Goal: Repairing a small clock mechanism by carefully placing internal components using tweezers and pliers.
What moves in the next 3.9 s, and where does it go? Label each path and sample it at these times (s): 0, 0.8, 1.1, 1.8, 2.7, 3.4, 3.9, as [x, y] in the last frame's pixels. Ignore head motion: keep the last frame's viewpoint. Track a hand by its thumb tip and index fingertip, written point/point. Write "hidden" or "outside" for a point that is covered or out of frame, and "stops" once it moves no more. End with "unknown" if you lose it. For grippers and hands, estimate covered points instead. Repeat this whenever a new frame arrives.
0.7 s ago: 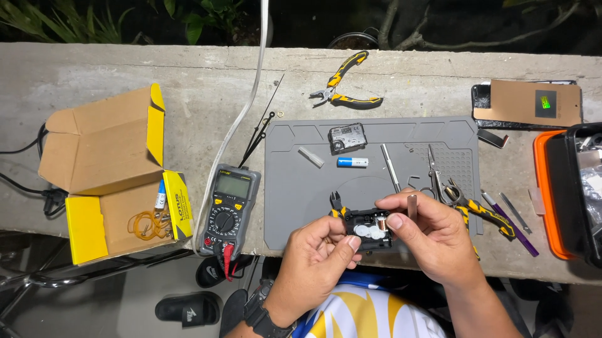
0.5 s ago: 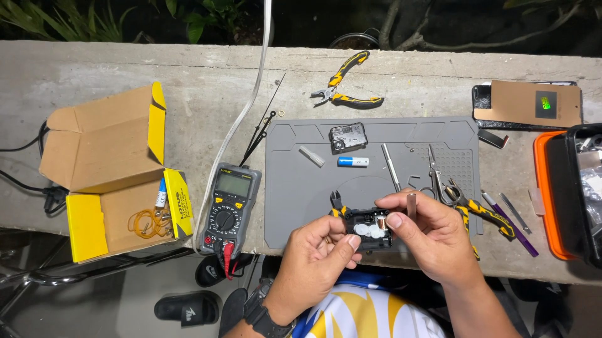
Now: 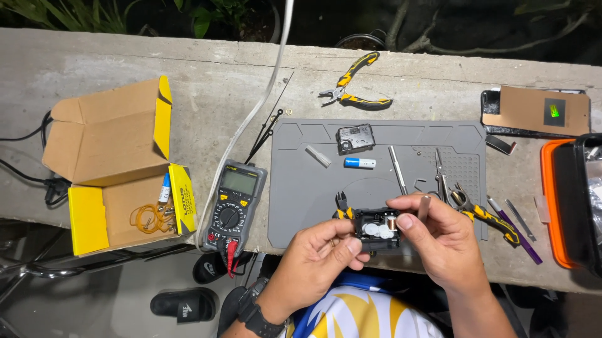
left hand: [358, 244]/[364, 236] [360, 260]/[365, 244] [366, 261]/[371, 238] [359, 249]/[359, 232] [356, 244]/[359, 227] [348, 241]/[356, 225] [346, 239]/[353, 224]

